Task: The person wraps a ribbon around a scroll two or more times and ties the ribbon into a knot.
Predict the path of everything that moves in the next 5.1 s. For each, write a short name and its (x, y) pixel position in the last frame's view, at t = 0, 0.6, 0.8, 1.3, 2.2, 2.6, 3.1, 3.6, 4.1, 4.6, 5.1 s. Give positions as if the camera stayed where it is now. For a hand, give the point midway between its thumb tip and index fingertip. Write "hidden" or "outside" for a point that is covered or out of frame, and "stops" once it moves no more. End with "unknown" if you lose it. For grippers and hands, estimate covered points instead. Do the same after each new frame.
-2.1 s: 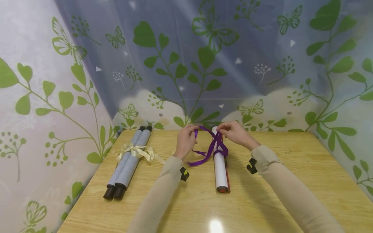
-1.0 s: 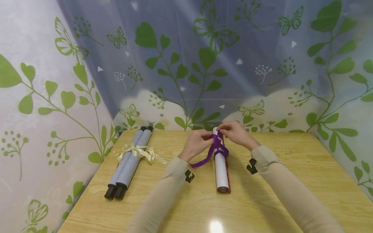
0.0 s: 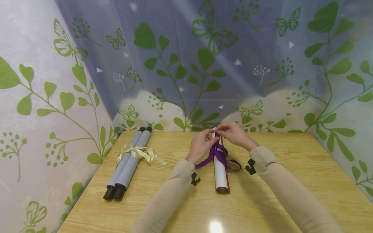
right hand: (215, 131) (217, 153) (217, 156) (224, 146) (229, 146) (213, 153) (214, 147) (219, 150) (220, 148) stops

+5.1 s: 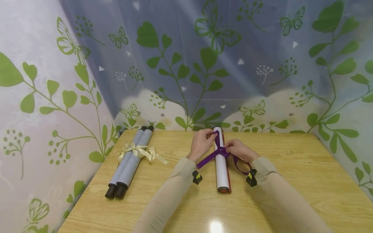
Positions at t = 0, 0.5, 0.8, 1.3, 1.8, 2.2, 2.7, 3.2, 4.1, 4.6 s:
left hand: (215, 133) (215, 134) (215, 134) (214, 135) (212, 136) (210, 137) (203, 148) (198, 154) (194, 155) (194, 156)
right hand: (223, 149) (223, 145) (223, 143) (227, 140) (228, 143) (225, 148) (232, 144) (237, 149) (242, 152) (242, 152)

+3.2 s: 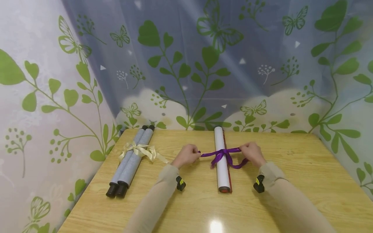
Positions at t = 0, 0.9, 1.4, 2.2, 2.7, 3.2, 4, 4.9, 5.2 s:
white scroll with red edge: (222, 160) (222, 160) (222, 160) (222, 160) (222, 160) (222, 160) (222, 159) (217, 161) (212, 162)
purple ribbon: (223, 153) (222, 152) (222, 153) (222, 152) (222, 152) (222, 152) (224, 153) (219, 154) (215, 155)
left hand: (199, 154) (195, 154) (194, 155) (195, 154) (197, 141) (194, 141) (214, 152) (221, 159) (216, 161)
right hand: (238, 149) (243, 151) (243, 152) (243, 152) (244, 142) (245, 146) (228, 153) (219, 158) (215, 159)

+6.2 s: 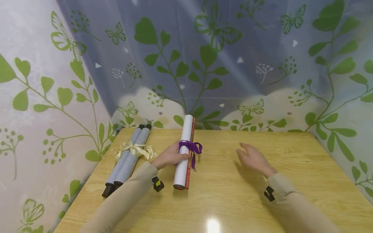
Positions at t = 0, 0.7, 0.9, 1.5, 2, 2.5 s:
white scroll with red edge: (185, 151) (148, 145) (137, 141) (116, 141) (116, 147) (118, 152)
purple ribbon: (190, 146) (152, 139) (142, 136) (121, 139) (121, 143) (123, 146)
left hand: (188, 148) (151, 140) (141, 137) (118, 136) (117, 142) (120, 147)
right hand: (236, 145) (257, 143) (259, 143) (264, 145) (260, 147) (256, 148)

